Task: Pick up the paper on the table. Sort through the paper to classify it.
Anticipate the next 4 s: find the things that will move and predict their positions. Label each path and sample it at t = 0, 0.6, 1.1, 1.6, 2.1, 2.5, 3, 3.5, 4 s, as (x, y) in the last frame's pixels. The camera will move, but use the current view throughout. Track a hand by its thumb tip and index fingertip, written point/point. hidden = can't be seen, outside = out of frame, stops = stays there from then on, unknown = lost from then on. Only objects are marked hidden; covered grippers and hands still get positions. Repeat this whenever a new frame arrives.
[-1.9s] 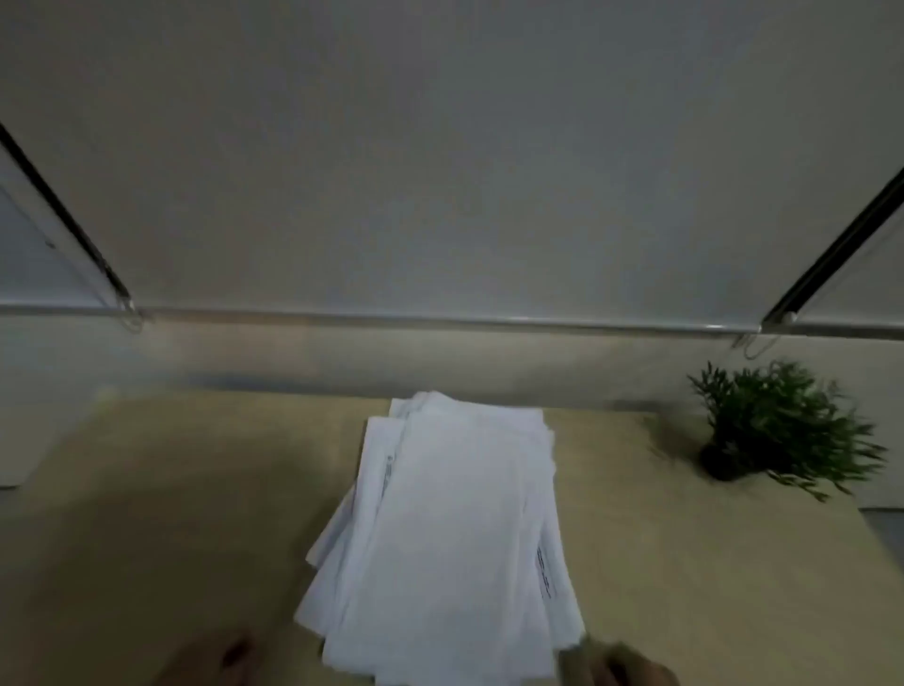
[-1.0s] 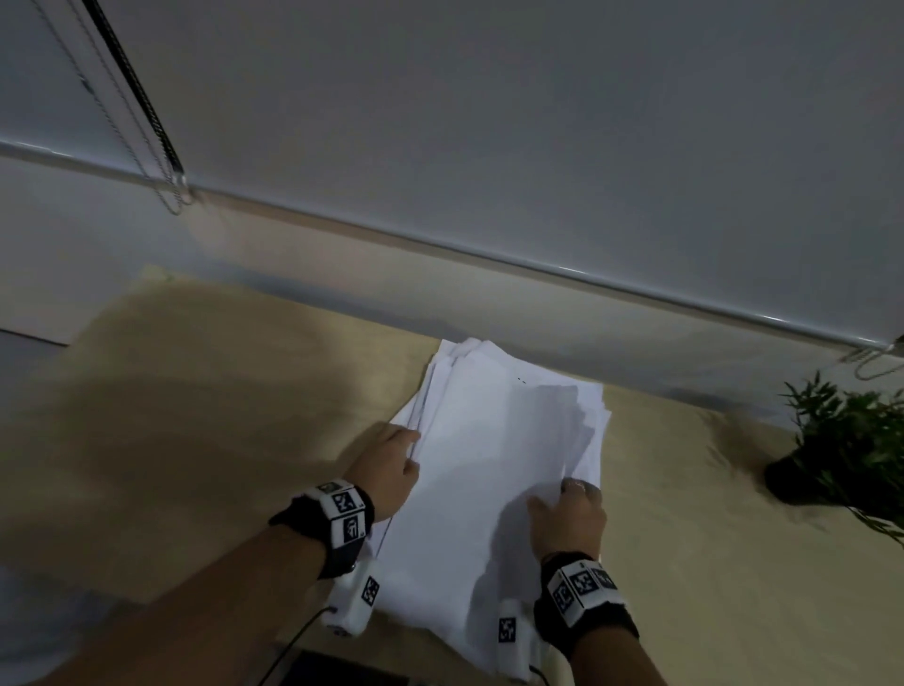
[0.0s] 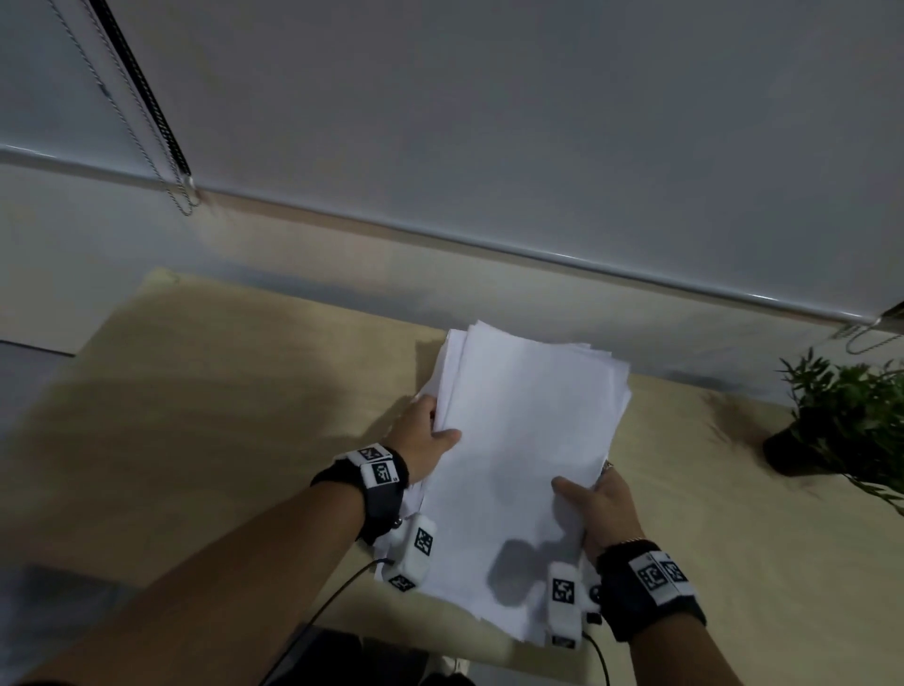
stack of white papers: (511, 474) (539, 384) (536, 359) (506, 369) (403, 365) (383, 372) (397, 443) (439, 463) (380, 422)
bunch of blank white sheets: hidden hidden hidden hidden (531, 455) (517, 453) (598, 347) hidden hidden
bunch of sheets headed ADMIN: hidden hidden hidden hidden hidden hidden hidden (551, 428) (514, 433)
left hand: (461, 431)/(445, 417) (453, 364)/(446, 349) (469, 368)/(459, 353) (467, 388)/(456, 382) (357, 383)/(345, 393) (339, 388)/(329, 394) (372, 431)/(362, 418) (376, 411)/(367, 418) (330, 398)/(320, 376)
right hand: (554, 488)/(557, 458) (584, 427)/(592, 406) (564, 413)/(577, 401) (534, 439)/(555, 429) (502, 486)/(582, 470) (531, 470)/(551, 474) (649, 361)/(665, 353) (513, 449)/(521, 421) (486, 452)/(561, 449)

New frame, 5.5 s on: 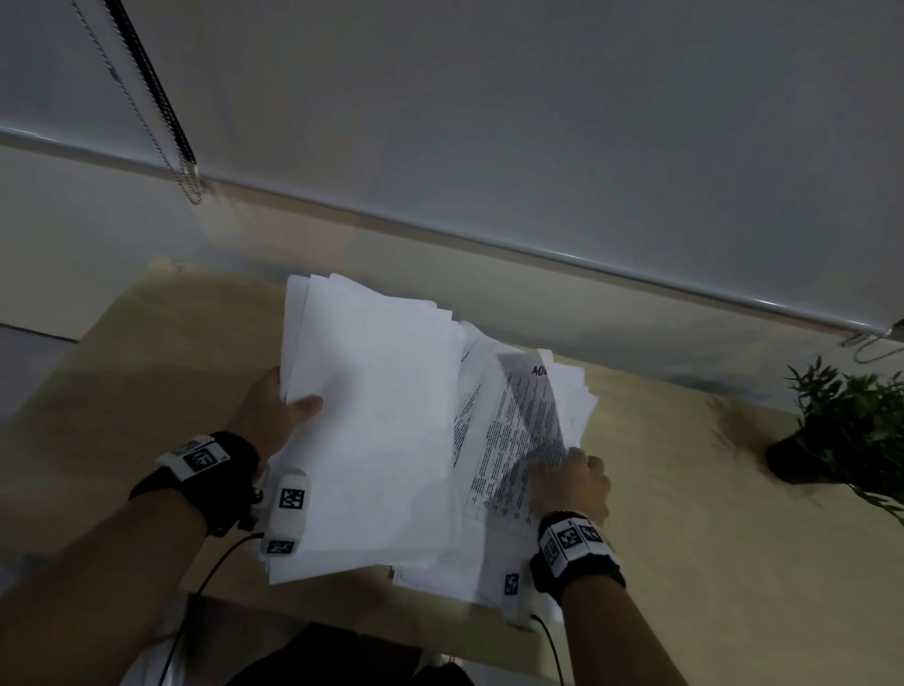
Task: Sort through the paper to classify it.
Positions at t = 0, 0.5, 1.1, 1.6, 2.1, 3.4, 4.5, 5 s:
stack of white papers: (367, 424) (354, 411) (389, 447) (400, 479) (394, 461) (473, 381) (349, 311) (355, 317)
bunch of sheets headed ADMIN: (511, 453) (500, 450) (579, 372) (607, 290) (464, 427) hidden hidden hidden
sheet headed H.R.: hidden hidden hidden hidden hidden hidden (508, 459) (461, 470)
left hand: (325, 399)/(318, 376) (306, 385)/(298, 362) (334, 415)/(327, 398) (362, 430)/(356, 401) (351, 376)/(364, 402) (415, 386)/(410, 353) (307, 332)/(306, 327) (314, 334)/(311, 326)
right hand: (536, 463)/(564, 463) (512, 464)/(564, 458) (611, 397)/(627, 401) (588, 342)/(597, 336) (493, 425)/(514, 407) (504, 389)/(522, 364) (576, 468)/(594, 453) (476, 471)/(538, 468)

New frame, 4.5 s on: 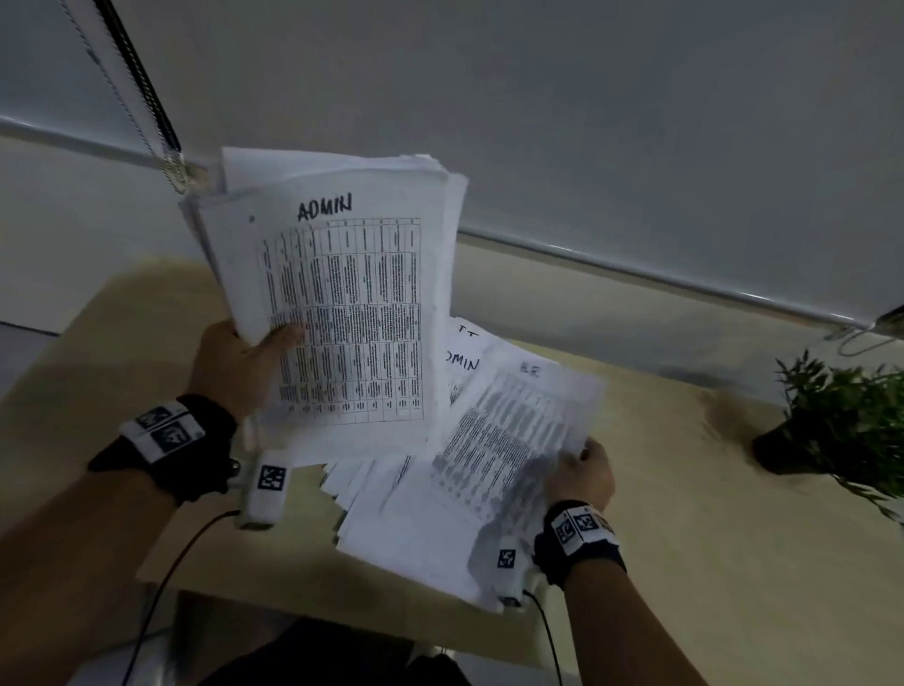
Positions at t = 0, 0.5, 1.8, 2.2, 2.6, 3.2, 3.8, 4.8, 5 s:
stack of white papers: (342, 304) (348, 311) (382, 425) (331, 388) (312, 400) (359, 433) (336, 443) (393, 305) (379, 352)
sheet headed H.R.: (501, 453) (454, 464) hidden hidden hidden hidden hidden hidden hidden
bunch of sheets headed TASKLIST: hidden hidden (506, 420) (474, 438) (467, 447) (524, 441) (462, 404) hidden hidden
left hand: (299, 326)/(298, 320) (306, 328)/(303, 320) (341, 414)/(327, 390) (286, 379)/(280, 365) (268, 391)/(266, 374) (322, 413)/(313, 396) (331, 394)/(338, 412) (290, 332)/(286, 309) (314, 358)/(289, 310)
right hand: (569, 461)/(587, 446) (469, 464)/(531, 461) (478, 443)/(531, 451) (477, 457)/(530, 432) (518, 447)/(529, 439) (568, 446)/(573, 449) (520, 392)/(538, 387) (470, 333)/(476, 336) (440, 368)/(459, 341)

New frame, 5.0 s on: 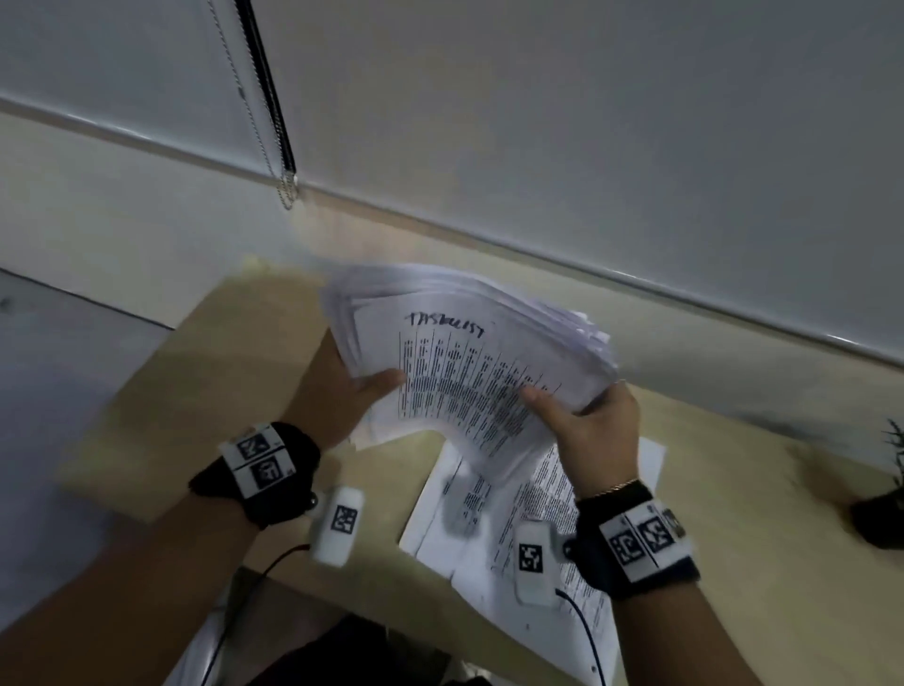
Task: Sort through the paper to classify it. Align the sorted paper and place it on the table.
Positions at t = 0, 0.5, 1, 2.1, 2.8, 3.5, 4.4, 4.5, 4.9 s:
stack of white papers: (466, 371) (480, 361) (483, 369) (405, 344) (429, 464) (491, 471) (533, 396) stops
bunch of sheets headed TASK LIST: (523, 537) (523, 537) (523, 537) (512, 497) (634, 397) hidden hidden hidden hidden
left hand: (406, 371)/(384, 323) (374, 334)/(372, 354) (381, 305)/(392, 304) (355, 350)/(353, 343) (397, 441)/(383, 432) (449, 428)/(422, 422) (461, 393)/(440, 338) (465, 375)/(433, 329) (454, 277)/(460, 284)
right hand: (526, 393)/(546, 367) (530, 384)/(540, 371) (522, 388)/(542, 361) (522, 477)/(602, 480) (655, 412)/(684, 431) (532, 456)/(569, 446) (574, 413)/(604, 389) (586, 404)/(623, 372) (654, 370)/(655, 355)

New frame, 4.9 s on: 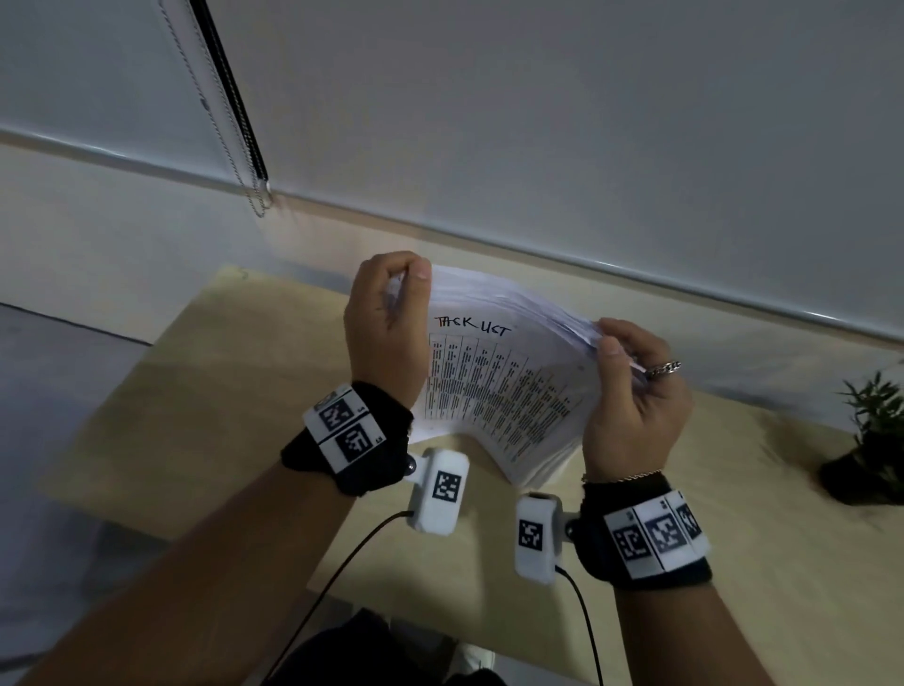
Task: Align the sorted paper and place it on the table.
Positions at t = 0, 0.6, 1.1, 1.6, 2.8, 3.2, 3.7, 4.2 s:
left hand: (416, 266)/(423, 272) (409, 257)/(415, 249) (440, 321)/(424, 302) (453, 333)/(432, 311) (449, 376)/(434, 352) (440, 325)/(405, 299) (405, 273)/(414, 285) (447, 308)/(417, 271)
right hand: (608, 340)/(607, 326) (613, 334)/(632, 317) (590, 348)/(600, 341) (589, 360)/(603, 343) (555, 399)/(566, 397) (593, 355)/(614, 339) (614, 342)/(617, 325) (602, 348)/(593, 338)

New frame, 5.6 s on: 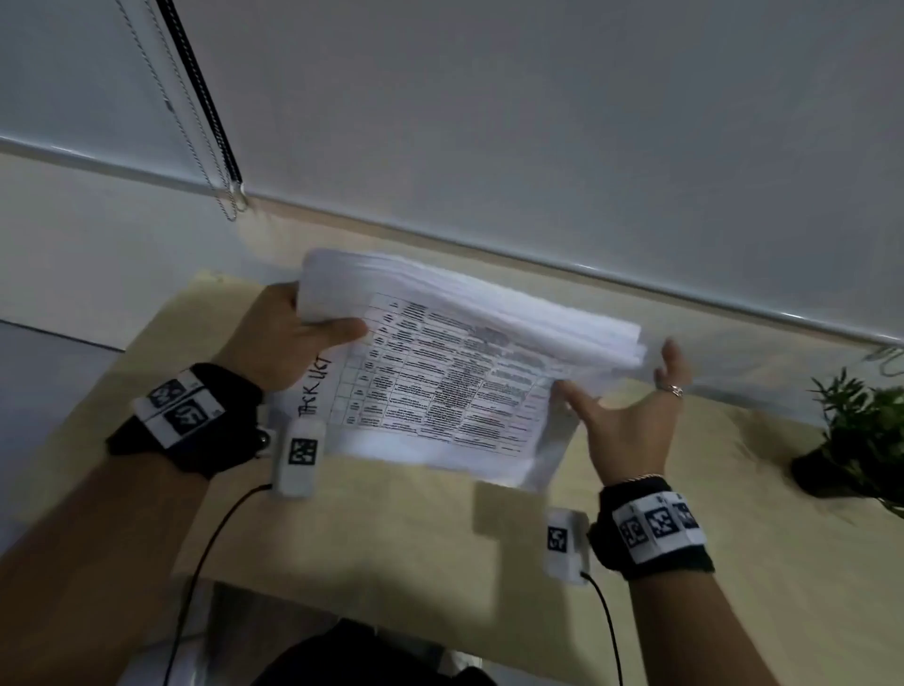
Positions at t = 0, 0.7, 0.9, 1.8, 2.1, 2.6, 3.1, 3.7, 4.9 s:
stack of white papers: (455, 368) (467, 414) (467, 413) (462, 402) (462, 402) (460, 404) (469, 407) (466, 413) (471, 394)
left hand: (366, 326)/(361, 316) (374, 397)/(366, 389) (380, 395)/(370, 376) (385, 348)/(390, 338) (390, 350)/(393, 336) (395, 367)/(399, 329) (384, 371)/(357, 313) (381, 412)/(368, 389) (369, 379)/(368, 366)
right hand: (562, 381)/(653, 339) (550, 449)/(565, 437) (550, 448)/(572, 431) (559, 421)/(565, 401) (561, 422)/(560, 421) (568, 426)/(557, 405) (573, 419)/(605, 392) (545, 455)/(557, 443) (560, 429)/(567, 414)

